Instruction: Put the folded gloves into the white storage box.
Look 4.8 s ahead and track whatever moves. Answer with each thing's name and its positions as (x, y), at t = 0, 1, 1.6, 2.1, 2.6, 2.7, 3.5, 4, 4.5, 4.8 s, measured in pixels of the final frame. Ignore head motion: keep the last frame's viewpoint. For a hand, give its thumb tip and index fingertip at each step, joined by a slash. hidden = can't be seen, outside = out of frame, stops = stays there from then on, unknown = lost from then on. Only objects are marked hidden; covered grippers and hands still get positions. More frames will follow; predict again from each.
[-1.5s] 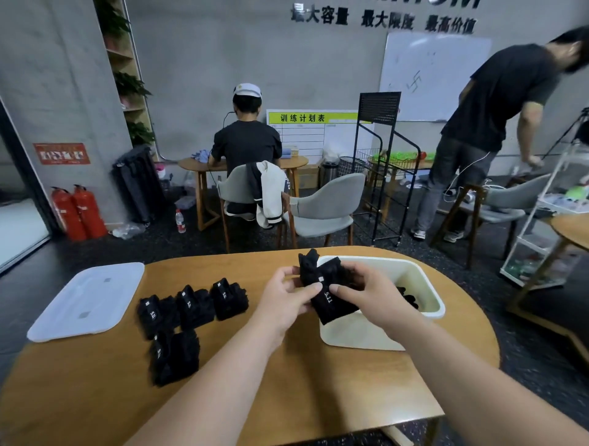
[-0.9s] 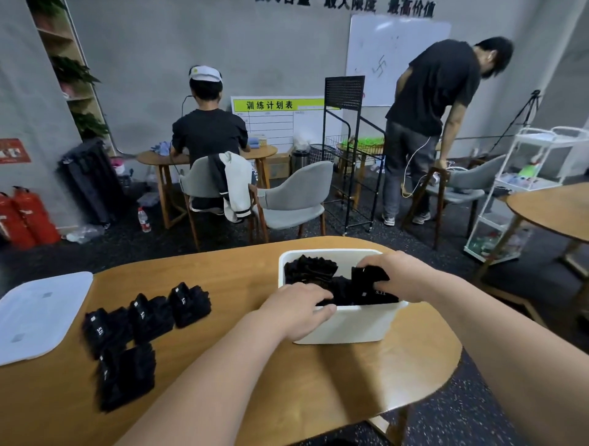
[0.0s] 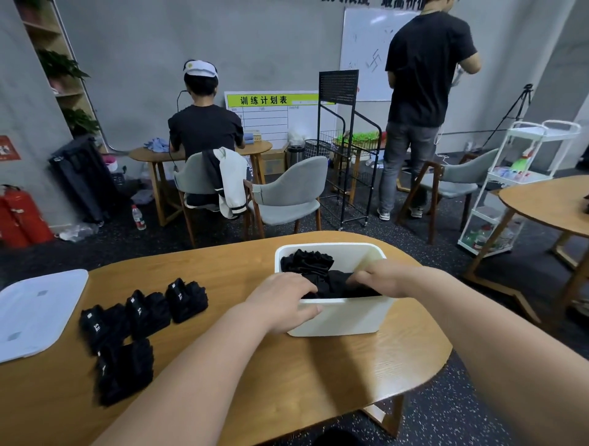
folded black gloves: (124, 370) (124, 370) (121, 369) (129, 374) (148, 381) (150, 382) (184, 347) (244, 293) (323, 256) (353, 259)
left hand: (322, 303)/(317, 285) (133, 345)/(135, 326) (106, 395)/(104, 365) (116, 396)/(126, 373) (131, 378)/(124, 372) (133, 373)/(112, 370) (176, 344)/(156, 310) (235, 293)/(219, 257) (290, 279)/(282, 249) (300, 273)/(301, 254)
right hand: (356, 274)/(350, 281) (184, 317)/(186, 313) (132, 401)/(138, 360) (142, 386)/(144, 364) (155, 389)/(158, 376) (160, 387)/(160, 372) (183, 358)/(199, 329) (247, 294)/(248, 275) (329, 256)/(327, 237) (357, 257)/(351, 239)

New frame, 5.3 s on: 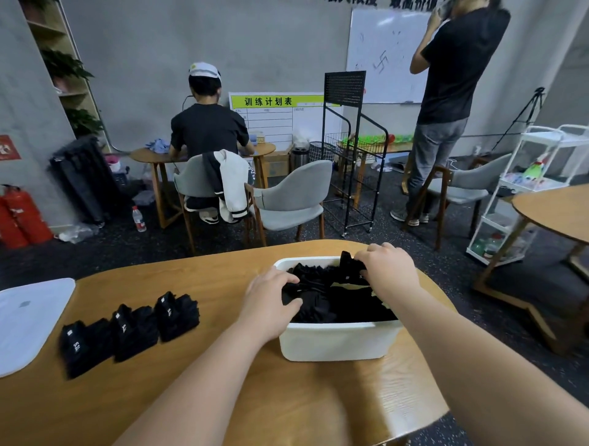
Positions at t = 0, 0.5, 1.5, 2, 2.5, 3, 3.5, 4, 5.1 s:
folded black gloves: (353, 271) (352, 283) (364, 279) stops
folded black gloves: (176, 315) (176, 315) (176, 315) (176, 315) (169, 315) (178, 319) (188, 355) (196, 390) (211, 346)
left hand: (300, 295)/(298, 277) (298, 301)/(298, 281) (228, 318)/(221, 296) (148, 382)/(141, 358) (145, 391)/(135, 368) (146, 392)/(137, 370) (146, 396)/(144, 380) (177, 389)/(174, 380) (203, 338)/(187, 326)
right hand: (365, 268)/(358, 259) (365, 279)/(352, 274) (273, 282)/(268, 266) (187, 344)/(185, 320) (158, 350)/(161, 312) (166, 348)/(180, 321) (188, 391)/(192, 364) (205, 419)/(204, 405) (209, 355)/(232, 315)

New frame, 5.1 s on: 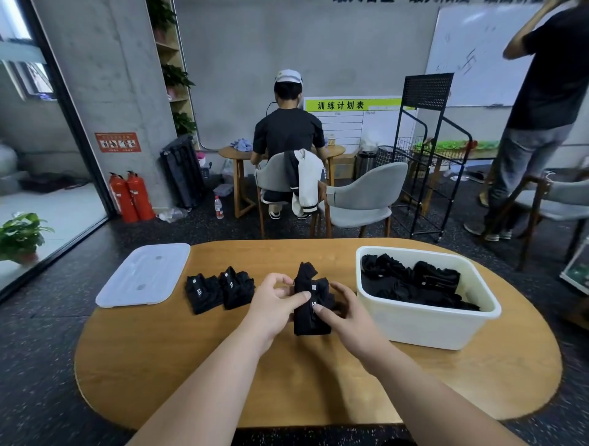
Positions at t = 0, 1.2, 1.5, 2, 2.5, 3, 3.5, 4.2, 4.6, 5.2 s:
folded black gloves: (312, 302) (385, 272) (380, 273) (377, 273) (372, 277) (372, 277) hidden hidden hidden hidden
folded black gloves: (237, 288) (237, 288) (237, 288) (237, 288) (237, 288) (237, 288) (237, 287) (247, 300) (263, 323) (286, 340)
left hand: (307, 293)/(294, 283) (362, 283)/(346, 267) (363, 285)/(347, 268) (360, 287)/(343, 270) (311, 291)/(295, 273) (239, 327)/(224, 308) (222, 334)/(212, 320) (223, 335)/(213, 323) (236, 334)/(235, 322) (283, 325)/(271, 318)
right hand: (315, 305)/(327, 282) (399, 264)/(410, 259) (391, 271)/(400, 266) (385, 278)/(380, 279) (361, 259)/(356, 255) (278, 300)/(277, 287) (233, 307)/(232, 281) (240, 318)/(247, 297) (262, 345)/(265, 324) (297, 345)/(293, 343)

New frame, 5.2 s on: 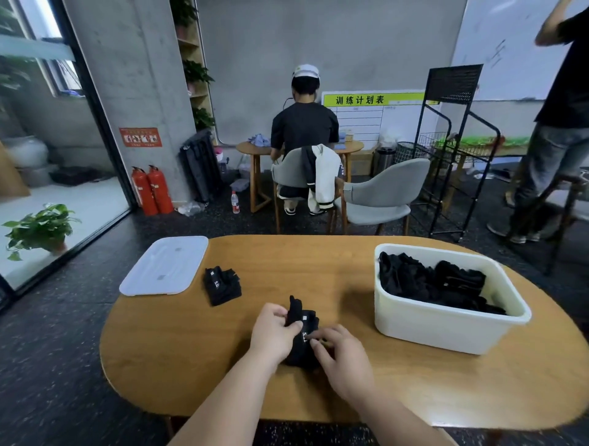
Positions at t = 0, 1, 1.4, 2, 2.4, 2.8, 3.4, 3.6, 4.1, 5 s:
folded black gloves: (302, 335) (435, 259) (433, 276) (430, 280) (434, 283) stops
folded black gloves: (222, 285) (222, 285) (222, 285) (222, 285) (222, 285) (222, 285) (222, 285) (222, 285) (220, 285) (274, 318)
left hand: (299, 320)/(287, 312) (389, 264)/(383, 247) (412, 276)/(403, 258) (425, 284)/(414, 281) (404, 270)/(400, 253) (330, 282)/(324, 261) (236, 323)/(228, 306) (225, 329)/(216, 313) (223, 331)/(215, 316) (248, 332)/(241, 319)
right hand: (313, 341)/(309, 338) (446, 251)/(450, 244) (446, 272)/(458, 255) (445, 288)/(432, 284) (437, 260)/(422, 256) (349, 262)/(344, 247) (264, 308)/(262, 289) (249, 311)/(248, 290) (211, 304)/(217, 281) (267, 353)/(274, 322)

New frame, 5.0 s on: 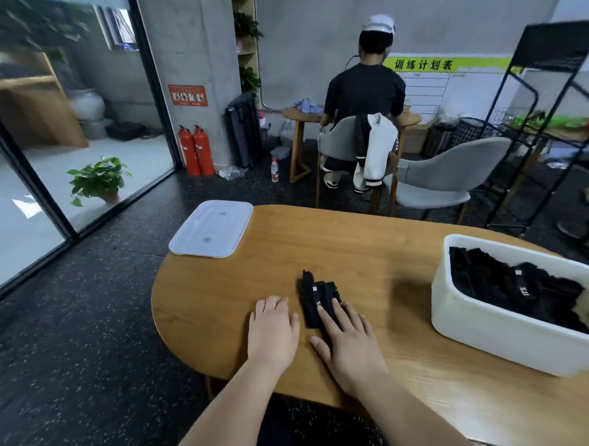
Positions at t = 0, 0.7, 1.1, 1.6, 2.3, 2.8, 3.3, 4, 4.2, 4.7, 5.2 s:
folded black gloves: (319, 298) (353, 331) (396, 288) (497, 271) (576, 290) (565, 290) (572, 289) outside stops
left hand: (293, 309)/(286, 294) (352, 316)/(331, 295) (391, 281)/(375, 248) (467, 259)/(452, 231) (488, 271)/(490, 259) (533, 303)/(516, 283) (540, 306)/(519, 287) (435, 287)/(422, 257) (382, 290)/(368, 263) (295, 308)/(288, 287) (247, 294)/(239, 275)
right hand: (313, 334)/(321, 302) (363, 331)/(365, 331) (405, 281)/(411, 276) (493, 260)/(497, 246) (583, 286)/outside (573, 307)/(545, 281) (572, 313)/(545, 282) (471, 269)/(464, 251) (422, 276)/(416, 251) (326, 293)/(323, 267) (273, 298)/(278, 273)

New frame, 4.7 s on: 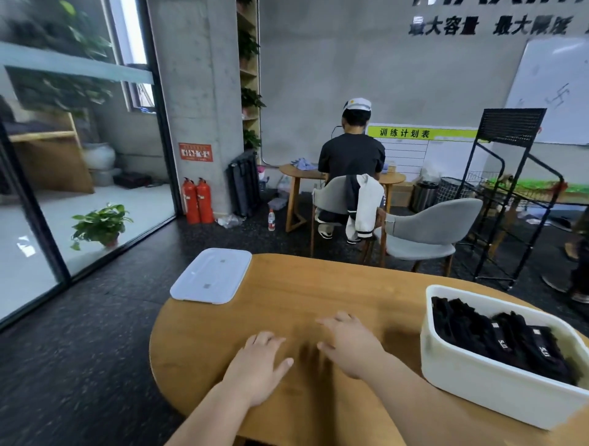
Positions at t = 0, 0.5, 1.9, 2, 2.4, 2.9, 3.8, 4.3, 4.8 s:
white plastic box lid: (212, 275) (212, 275) (286, 323) (291, 327) (307, 317) (317, 286) (446, 266) (490, 323) (483, 332)
left hand: (291, 354)/(284, 333) (244, 340)/(237, 321) (265, 375)/(263, 377) (265, 390)/(266, 389) (278, 343)/(276, 344) (284, 262)/(284, 240) (392, 233)/(389, 229) (454, 311)/(436, 278) (453, 312)/(432, 287)
right hand: (320, 339)/(317, 313) (270, 345)/(275, 320) (294, 371)/(292, 351) (301, 382)/(296, 363) (322, 346)/(316, 339) (350, 268)/(342, 251) (549, 277)/(574, 266) outside (565, 343)/(572, 333)

